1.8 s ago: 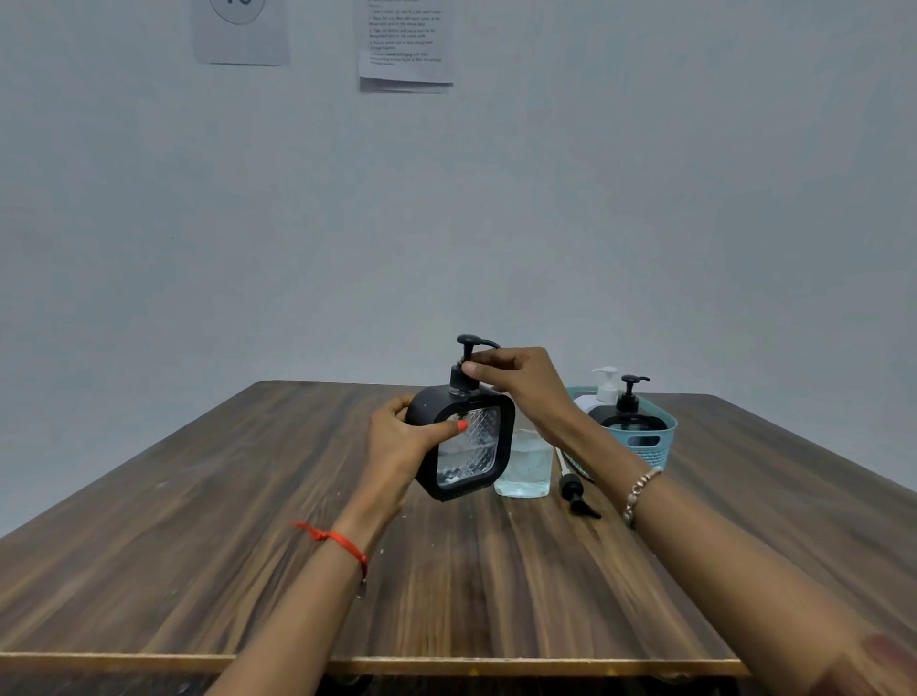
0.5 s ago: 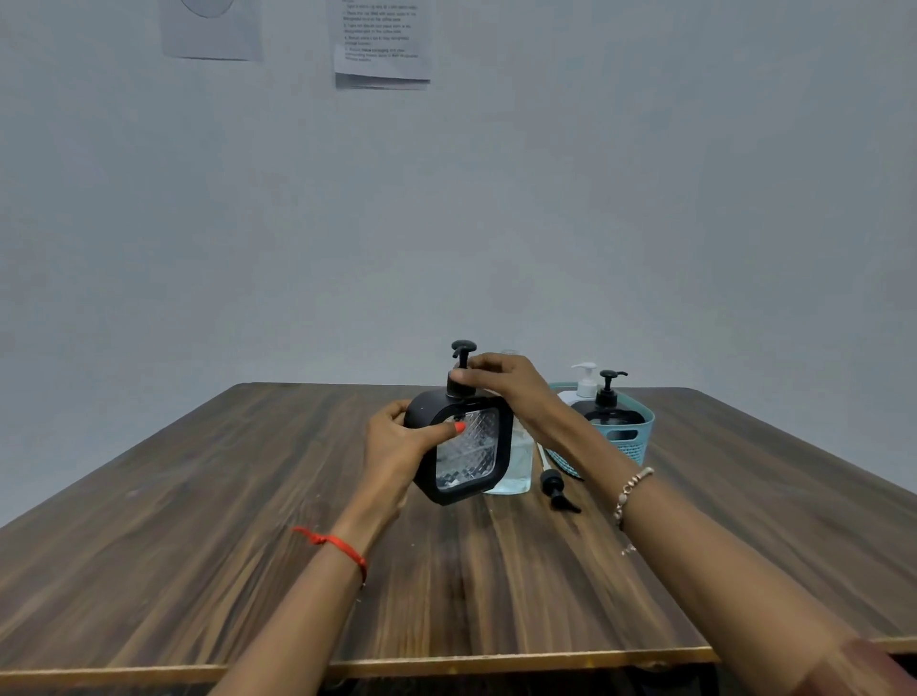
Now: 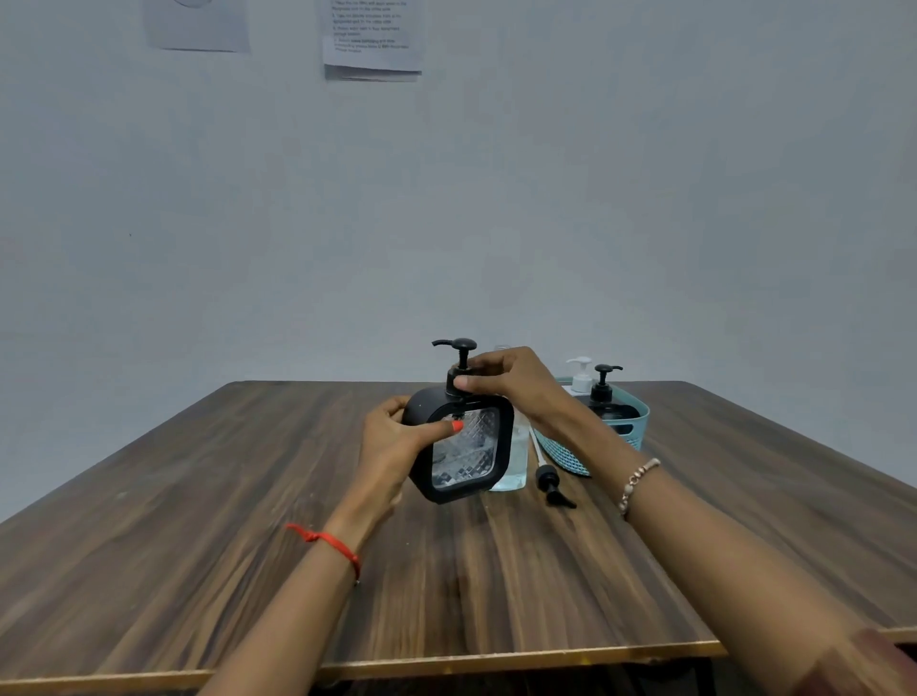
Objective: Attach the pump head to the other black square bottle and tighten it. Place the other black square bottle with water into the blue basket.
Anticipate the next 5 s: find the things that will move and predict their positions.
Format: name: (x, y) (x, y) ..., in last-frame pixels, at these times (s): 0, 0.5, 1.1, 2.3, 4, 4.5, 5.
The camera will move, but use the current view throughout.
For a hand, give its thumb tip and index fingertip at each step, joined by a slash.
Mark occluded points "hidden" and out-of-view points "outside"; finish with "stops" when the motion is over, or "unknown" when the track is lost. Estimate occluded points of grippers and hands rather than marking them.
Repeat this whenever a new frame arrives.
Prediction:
black square bottle with clear window: (461, 445) (474, 451) (489, 457) (548, 475) (574, 363) (559, 385) (556, 389)
black round-top pump head: (461, 363) (480, 364) (486, 370) (547, 396) (582, 322) (566, 357) (572, 364)
left hand: (460, 430)/(436, 407) (480, 426)/(448, 408) (484, 437)/(464, 415) (550, 468)/(526, 431) unknown
right hand: (454, 386)/(451, 375) (449, 376)/(479, 395) (473, 394)/(475, 380) (556, 393)/(546, 385) (593, 365)/(590, 337) (603, 386)/(581, 377) (606, 384)/(600, 395)

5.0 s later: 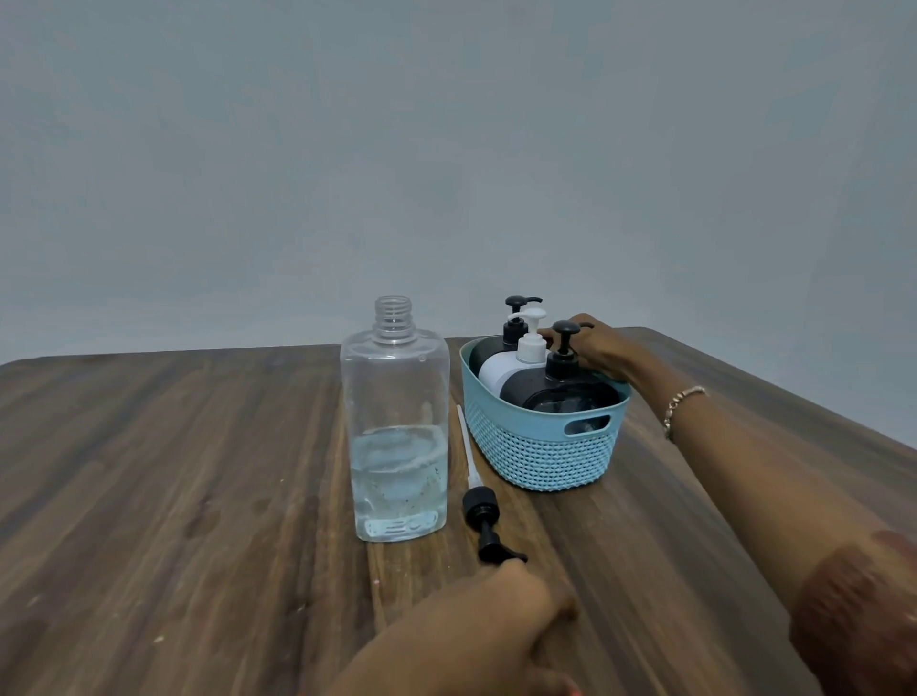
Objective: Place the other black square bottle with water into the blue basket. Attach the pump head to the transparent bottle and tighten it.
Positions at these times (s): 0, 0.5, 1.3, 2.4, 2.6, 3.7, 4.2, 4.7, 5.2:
black pump head with long tube: (481, 509) (481, 509) (479, 502) outside (466, 37) (392, 296) (392, 285) stops
left hand: (576, 673)/(575, 606) (592, 683)/(592, 589) outside/(480, 620) (417, 393)/(367, 341) (418, 395)/(366, 341) (414, 392)/(350, 335) (416, 396)/(349, 336) (415, 397)/(344, 336) (419, 396)/(339, 334)
right hand: (565, 347)/(556, 361) (579, 349)/(563, 353) (474, 512)/(453, 502) outside (453, 47)/(450, 34) (452, 263)/(431, 272) (356, 312)/(376, 292) (338, 312)/(389, 313) (338, 306)/(377, 293)

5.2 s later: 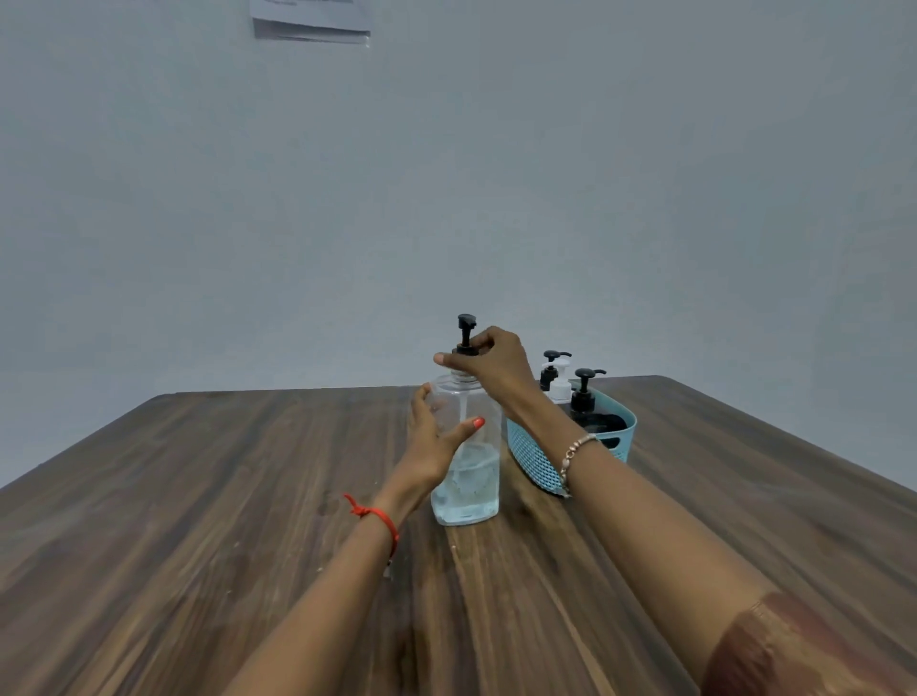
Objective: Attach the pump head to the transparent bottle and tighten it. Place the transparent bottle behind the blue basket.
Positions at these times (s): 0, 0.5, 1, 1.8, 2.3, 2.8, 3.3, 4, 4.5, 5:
black square bottle with clear window: (546, 393) (546, 393) (546, 393) (546, 393) (546, 393) (546, 393) (546, 393) (546, 393) (538, 387) (514, 403)
black pump head with long tube: (466, 346) (469, 348) (467, 349) (467, 355) (530, 268) (607, 180) (596, 279) (587, 309) stops
tall transparent bottle: (466, 446) (466, 448) (468, 447) (466, 447) (518, 377) (594, 267) (595, 333) (582, 359) stops
blue woven plastic basket: (576, 446) (576, 446) (576, 446) (576, 446) (576, 446) (576, 446) (576, 446) (576, 446) (573, 460) (541, 477)
left hand: (486, 417)/(429, 376) (486, 417)/(430, 377) (488, 416)/(432, 378) (457, 472)/(444, 449) (507, 402)/(509, 372) (580, 279)/(565, 268) (583, 320)/(578, 337) (559, 343)/(559, 356) (535, 388)/(542, 398) (489, 447)/(516, 449)
right hand: (438, 358)/(459, 349) (441, 364)/(456, 349) (449, 364)/(457, 350) (464, 463)/(480, 429) (523, 407)/(538, 361) (601, 292)/(609, 258) (602, 346)/(611, 317) (581, 376)/(606, 357) (597, 392)/(584, 399) (585, 443)/(572, 442)

